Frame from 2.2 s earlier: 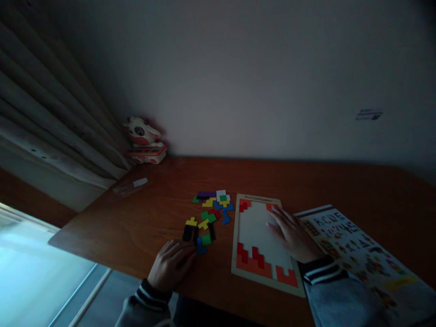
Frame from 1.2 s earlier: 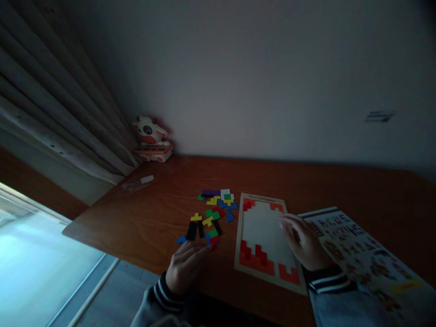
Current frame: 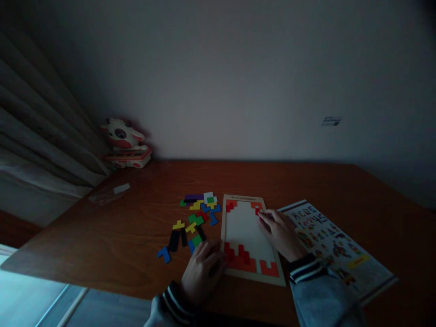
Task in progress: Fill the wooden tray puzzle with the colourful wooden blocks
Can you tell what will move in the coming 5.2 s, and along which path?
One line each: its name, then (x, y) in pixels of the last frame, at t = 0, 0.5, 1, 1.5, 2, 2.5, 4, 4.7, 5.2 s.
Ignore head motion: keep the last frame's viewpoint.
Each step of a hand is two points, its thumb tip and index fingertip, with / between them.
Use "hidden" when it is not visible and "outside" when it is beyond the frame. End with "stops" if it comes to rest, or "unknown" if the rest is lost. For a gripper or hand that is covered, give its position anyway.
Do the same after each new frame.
blue L-shaped block: (213, 219) (213, 219) (213, 219) (213, 219) (213, 219) (213, 219) (230, 232) (257, 252) (253, 255)
left hand: (223, 260)/(228, 256) (223, 262)/(229, 255) (224, 263)/(229, 250) (226, 267)/(233, 255) (228, 269)/(234, 265) (229, 270)/(234, 265) (224, 233)/(224, 233) (238, 272)/(242, 258) (239, 277)/(243, 266)
right hand: (260, 221)/(256, 215) (260, 218)/(257, 210) (267, 225)/(265, 212) (273, 257)/(265, 244) (267, 269)/(259, 257) (247, 271)/(238, 257) (276, 262)/(271, 252) (262, 257)/(260, 248) (256, 257)/(255, 250)

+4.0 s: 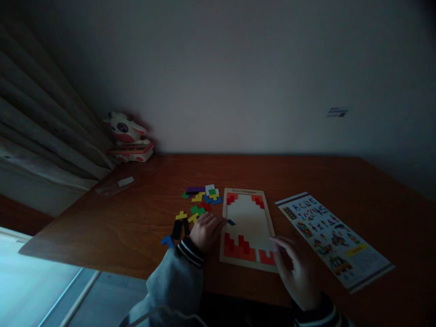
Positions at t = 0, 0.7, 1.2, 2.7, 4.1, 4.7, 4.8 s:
blue L-shaped block: (230, 222) (257, 240) (252, 243) (253, 249) stops
blue wooden block: (217, 201) (217, 201) (217, 201) (217, 201) (218, 210) stops
left hand: (224, 222)/(225, 222) (238, 257)/(242, 245) (239, 263)/(243, 253) (230, 261)/(242, 254) (215, 213)/(218, 210) stops
right hand: (274, 249)/(270, 240) (261, 244)/(259, 237) (255, 244)/(255, 238) (256, 247)/(256, 243) stops

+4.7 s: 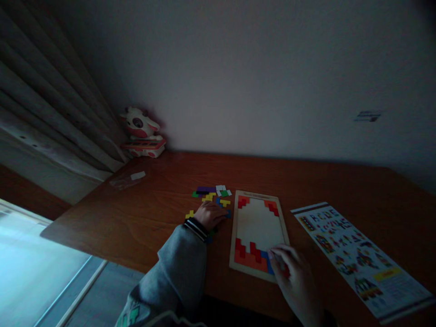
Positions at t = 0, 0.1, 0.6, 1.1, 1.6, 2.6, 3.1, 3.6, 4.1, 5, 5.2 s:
blue wooden block: (228, 214) (227, 214) (219, 205) (219, 200) (249, 232) (288, 243) (267, 258) (259, 260) (294, 250) (297, 248) (289, 249)
blue wooden block: (219, 201) (219, 201) (217, 206) (218, 201) (246, 232) (285, 244) (259, 260) (255, 263) (287, 250) (287, 249) (280, 251)
yellow T-shaped block: (190, 214) (190, 214) (190, 214) (190, 214) (190, 214) (190, 214) (190, 214) (190, 214) (194, 217) (230, 236) (241, 242)
left hand: (226, 217)/(228, 214) (225, 216)/(228, 211) (223, 206)/(221, 203) (217, 203)/(219, 196) (241, 233)/(247, 227) (244, 251)/(248, 250) (253, 266)/(251, 249) (254, 271)/(251, 258) (198, 218)/(196, 213) (208, 218)/(211, 211) (238, 242)/(238, 241)
right hand: (270, 257)/(269, 252) (270, 257)/(269, 252) (271, 256)/(269, 252) (271, 256)/(270, 252) (275, 261)/(274, 248) (297, 257)/(293, 250) (278, 271)/(274, 261) (264, 274)/(260, 267) (300, 268)/(299, 257) (302, 264)/(301, 256) (294, 265)/(292, 257)

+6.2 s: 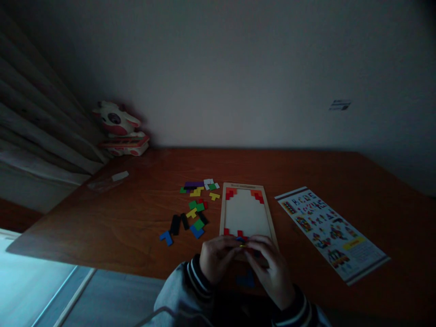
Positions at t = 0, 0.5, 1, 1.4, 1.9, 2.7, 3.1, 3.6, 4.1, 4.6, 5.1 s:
blue wooden block: (246, 280) (246, 280) (246, 280) (252, 287) (237, 247) (238, 249) (236, 259) (236, 258) (278, 233) (257, 240) (245, 245)
blue wooden block: (239, 240) (240, 249) (249, 277) (250, 281) (235, 244) (235, 244) (233, 244) (234, 248) (220, 237) (228, 248) (245, 249)
yellow T-shaped block: (242, 245) (252, 244) (270, 238) (265, 241) (264, 237) (266, 240) stops
left hand: (240, 249)/(243, 247) (246, 267)/(243, 247) (251, 303)/(259, 290) (249, 300)/(258, 292) (236, 255)/(237, 243) (237, 256)/(235, 238) (235, 256)/(232, 240) (236, 261)/(233, 241) (224, 241)/(224, 232) (233, 252)/(232, 248) (224, 243)/(225, 234)
right hand: (249, 251)/(246, 246) (262, 250)/(260, 248) (279, 244)/(274, 236) (273, 242)/(269, 235) (269, 242)/(267, 234) (258, 252)/(253, 240) (244, 261)/(234, 249) (244, 263)/(236, 257) (283, 241)/(283, 237) (263, 254)/(256, 245) (249, 256)/(246, 251)

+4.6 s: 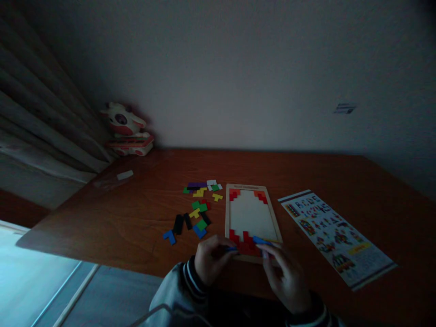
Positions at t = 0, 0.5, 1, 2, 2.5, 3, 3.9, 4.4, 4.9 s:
blue wooden block: (260, 241) (249, 245) (277, 238) (277, 237) (276, 237) (275, 237) (273, 237) stops
blue wooden block: (231, 249) (248, 250) (279, 243) (279, 242) (278, 242) (277, 242) stops
yellow wooden block: (195, 213) (195, 213) (194, 214) (237, 218) (240, 228) (241, 229) (241, 227) (242, 230) (242, 231)
left hand: (236, 253)/(235, 248) (226, 244)/(227, 234) (198, 215)/(195, 211) (234, 218)/(235, 214) (240, 224)/(244, 219) (241, 249)/(244, 237) (244, 255)/(247, 237) (244, 276)/(249, 243) (242, 268)/(251, 247)
right hand: (266, 255)/(258, 246) (252, 257)/(249, 252) (278, 251)/(277, 247) (277, 249)/(277, 247) (277, 249)/(277, 247) (276, 249)/(275, 246) (274, 249)/(274, 246) stops

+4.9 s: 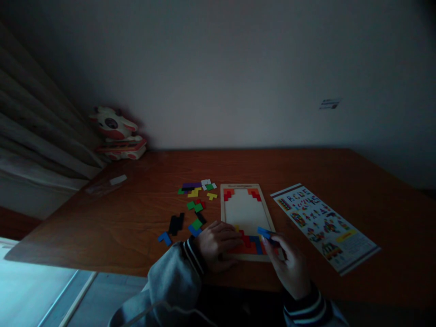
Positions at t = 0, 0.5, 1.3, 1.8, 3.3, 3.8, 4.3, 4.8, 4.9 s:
blue wooden block: (264, 232) (265, 232) (243, 248) (254, 233) (266, 229) (256, 233) (259, 233) (261, 235) (263, 236)
blue wooden block: (267, 236) (267, 236) (237, 255) (219, 235) (216, 234) (220, 236) (219, 234) (222, 235) (222, 236)
yellow wooden block: (236, 228) (236, 229) (230, 239) stops
left hand: (238, 263)/(245, 243) (236, 263)/(246, 249) (235, 264)/(237, 248) (220, 237)/(222, 237) (220, 238)/(219, 237) (224, 240)/(222, 239) stops
right hand: (265, 242)/(265, 240) (266, 242)/(265, 238) (244, 259)/(237, 254) (258, 249)/(251, 238) (270, 239)/(270, 231) (260, 241)/(259, 232) (264, 240)/(261, 230) (264, 241)/(261, 233) (264, 240)/(261, 234)

